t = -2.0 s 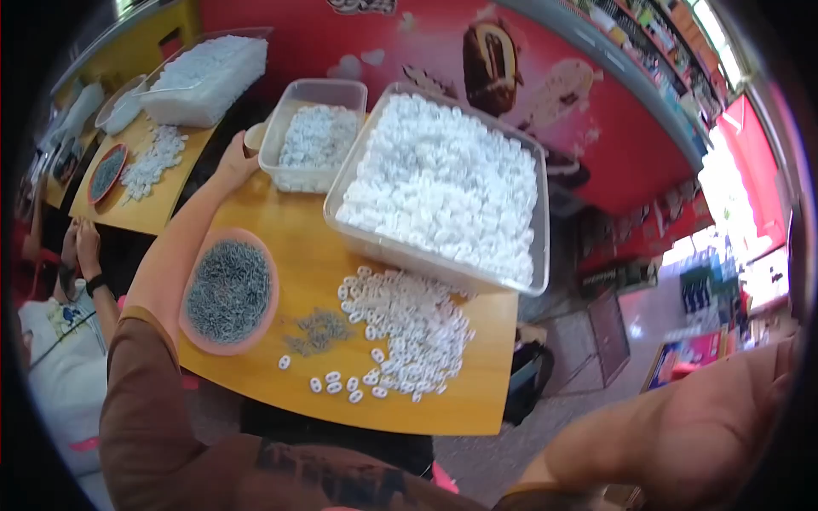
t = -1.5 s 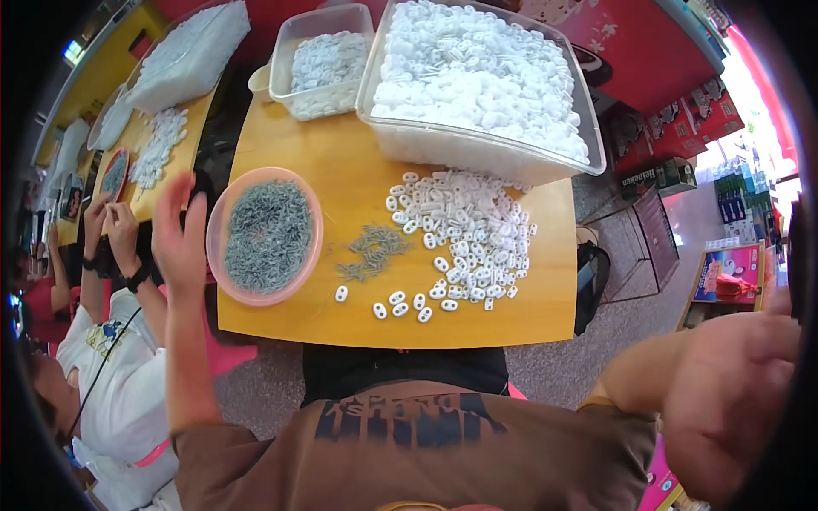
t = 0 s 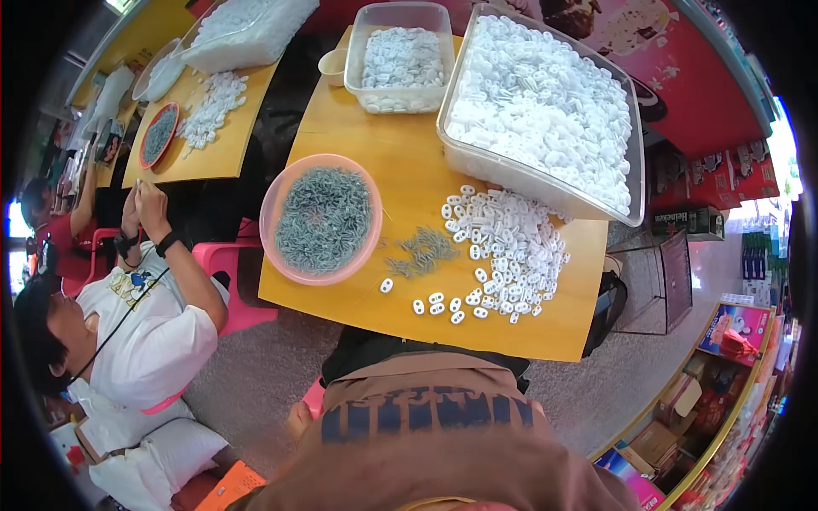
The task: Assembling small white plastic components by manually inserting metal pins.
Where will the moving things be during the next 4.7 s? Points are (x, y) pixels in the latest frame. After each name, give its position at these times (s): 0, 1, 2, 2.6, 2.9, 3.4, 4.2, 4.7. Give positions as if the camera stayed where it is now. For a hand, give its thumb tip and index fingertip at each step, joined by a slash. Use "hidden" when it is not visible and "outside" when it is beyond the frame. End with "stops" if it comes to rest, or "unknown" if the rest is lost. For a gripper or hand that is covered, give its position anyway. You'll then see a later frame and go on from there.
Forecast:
white plastic cord-lock insert: hidden hidden hidden hidden (525, 299) (527, 303) (494, 287) (483, 293)
left hand: (302, 403)/(305, 408) (298, 368)/(293, 361) (426, 288)/(426, 280) (444, 315)/(449, 308) (454, 303)/(457, 295) (474, 296)/(471, 291) (482, 283)/(482, 278) (476, 289)/(474, 285)
right hand: (526, 405)/(525, 403) (577, 367)/(574, 364) (545, 295)/(545, 284) (516, 300)/(515, 292) (531, 303)/(530, 295) (534, 306)/(534, 299) (507, 298)/(507, 289) (493, 301)/(489, 288)

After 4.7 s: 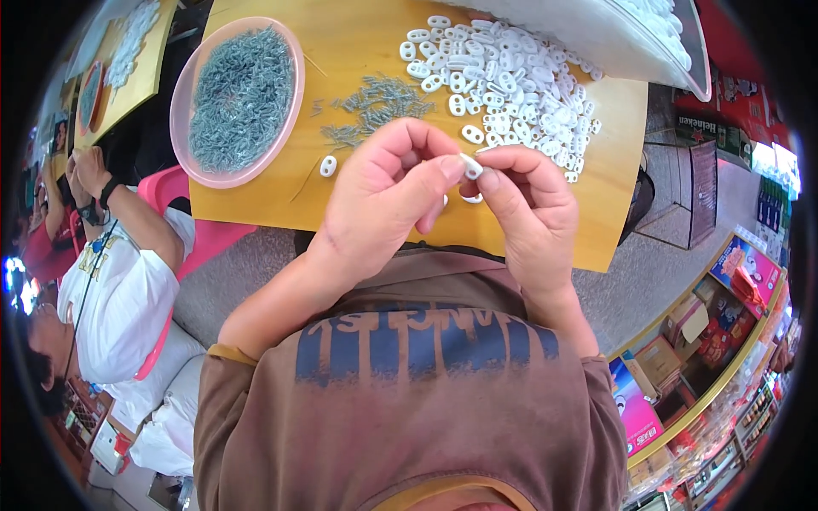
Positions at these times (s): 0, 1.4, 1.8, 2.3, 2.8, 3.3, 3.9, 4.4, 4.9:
white plastic cord-lock insert: (470, 166) (407, 239) (405, 238) (404, 234) (401, 232) (395, 207) (376, 176) (384, 168) (384, 170)
small metal spring: hidden hidden hidden hidden (440, 106) (425, 107) (411, 126) (387, 182) (392, 183)
left hand: (455, 160)/(454, 154) (401, 248)/(404, 232) (398, 245)/(404, 236) (398, 241)/(404, 232) (395, 239)/(402, 230) (387, 210)/(392, 198) (367, 182)/(374, 166) (367, 172)/(373, 146) (370, 178)/(373, 152)
right hand: (488, 181)/(481, 158) (441, 111)/(437, 97) (455, 119)/(461, 111) (448, 113)/(454, 110) (454, 107)/(461, 105) (440, 109)/(444, 104) (422, 123)/(422, 112) (412, 170)/(402, 142) (412, 176)/(406, 145)

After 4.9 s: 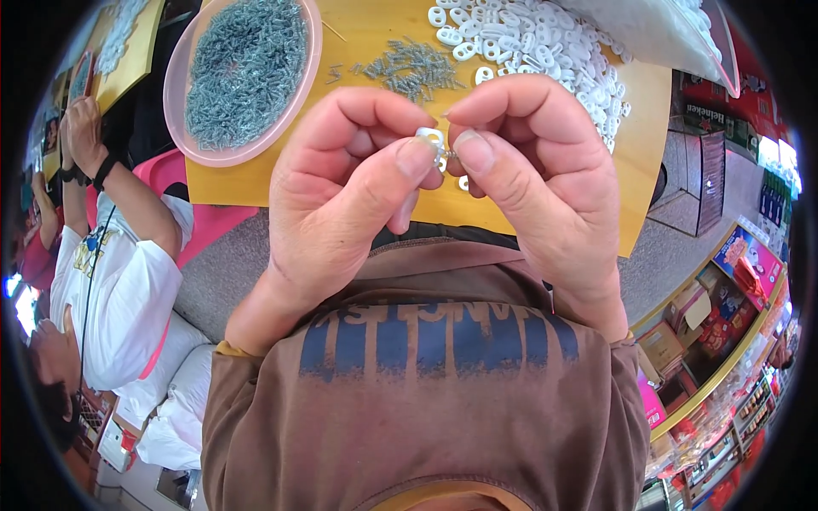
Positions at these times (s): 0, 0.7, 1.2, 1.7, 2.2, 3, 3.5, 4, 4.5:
white plastic cord-lock insert: (431, 139) (426, 145) (427, 151) (425, 149) (435, 149) (431, 166) (442, 171) (380, 149) (376, 156)
small metal spring: (449, 153) (440, 153) (446, 159) hidden hidden (451, 175) (449, 175) (394, 148) (388, 154)
left hand: (416, 148)/(416, 118) (415, 159)/(416, 133) (410, 165)/(414, 136) (418, 170)/(416, 140) (410, 152)/(422, 133) (415, 152)/(422, 172) (425, 170)/(428, 174) (369, 148)/(381, 157) (360, 150)/(371, 165)
right hand: (476, 146)/(464, 110) (460, 147)/(455, 114) (481, 157)/(458, 137) (451, 162)/(448, 159) (453, 158)/(460, 157) (463, 194)/(480, 157) (464, 182)/(473, 173) (515, 185)/(521, 163) (483, 196)/(479, 179)

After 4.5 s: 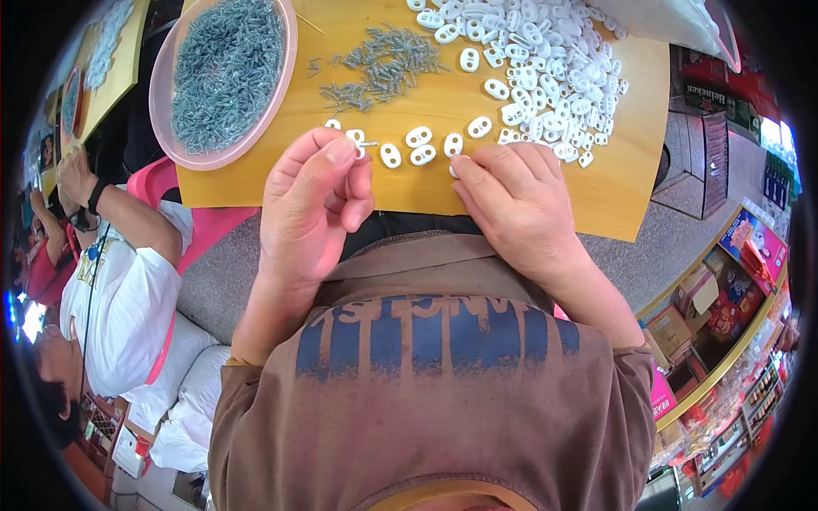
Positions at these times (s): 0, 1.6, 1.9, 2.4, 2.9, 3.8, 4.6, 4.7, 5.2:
white plastic cord-lock insert: (355, 147) (431, 165) (435, 167) (433, 165) (441, 151) (448, 181) (434, 182) (435, 186) (425, 179)
white oval two-hole housing: (456, 169) (471, 179) (472, 175) (462, 171) (460, 148) (461, 163) (434, 165) (432, 168) (427, 163)
small metal spring: (368, 144) (453, 170) (453, 170) (445, 166) (448, 149) hidden hidden hidden hidden
left hand: (338, 142)/(352, 157) (416, 162)/(422, 171) (418, 166)/(418, 173) (422, 168)/(417, 176) (423, 154)/(431, 162) (439, 195)/(430, 172) (429, 206)/(417, 134) (431, 206)/(419, 138) (413, 194)/(412, 132)
right hand: (476, 183)/(470, 165) (510, 162)/(495, 139) (502, 166)/(497, 139) (486, 167)/(486, 134) (492, 148)/(474, 115) (485, 181)/(457, 137) (470, 195)/(456, 166) (471, 190)/(456, 165) (461, 179)/(447, 155)

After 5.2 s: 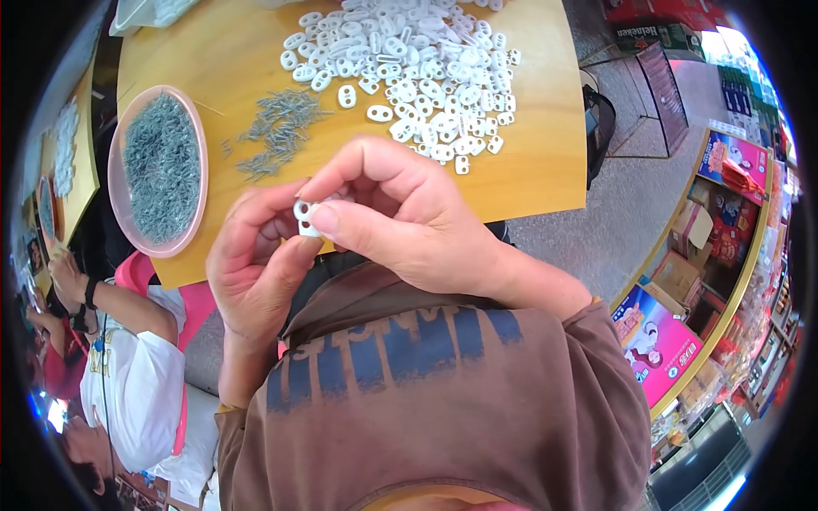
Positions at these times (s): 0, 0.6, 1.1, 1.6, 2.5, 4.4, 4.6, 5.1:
white plastic cord-lock insert: (307, 226) (314, 233) (328, 241) (349, 218) (339, 242) hidden hidden hidden
white oval two-hole housing: (309, 211) (318, 213) (330, 221) (348, 207) (340, 224) (397, 144) (412, 123) (412, 131)
left hand: (309, 239)/(295, 188) (318, 247)/(306, 195) (327, 252)/(316, 202) (329, 233)/(329, 194) (340, 250)/(324, 203) (361, 169)/(377, 147) (386, 142)/(396, 133) (378, 156)/(391, 128)
right hand: (324, 219)/(312, 202) (330, 248)/(314, 200) (345, 268)/(323, 212) (359, 240)/(346, 189) (348, 262)/(335, 200) (415, 156)/(403, 117) (436, 127)/(426, 100) (438, 151)/(425, 111)

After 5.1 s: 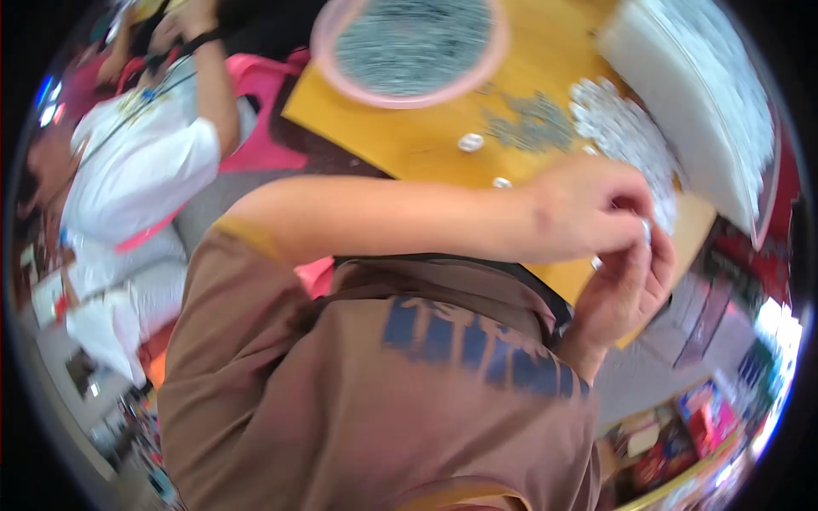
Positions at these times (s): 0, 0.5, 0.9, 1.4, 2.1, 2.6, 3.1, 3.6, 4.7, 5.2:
white plastic cord-lock insert: hidden (635, 225) (635, 226) (577, 200) hidden hidden hidden hidden hidden hidden
white oval two-hole housing: (645, 231) (634, 240) (634, 241) (578, 210) hidden hidden hidden hidden hidden hidden
left hand: (633, 229)/(637, 218) (626, 227)/(630, 190) (627, 228)/(627, 190) (571, 194)/(577, 177) outside (567, 228)/(585, 214) (530, 361)/(553, 351) (504, 363)/(528, 351) (513, 355)/(527, 340) (496, 350)/(509, 335)
right hand: (644, 252)/(652, 226) (645, 264)/(643, 225) (642, 265)/(644, 232) (577, 238)/(589, 209) (556, 255)/(560, 242) (447, 293)/(447, 286) (439, 334)/(429, 326) (399, 353)/(382, 346) (411, 370)/(396, 365) (393, 366)/(381, 359)

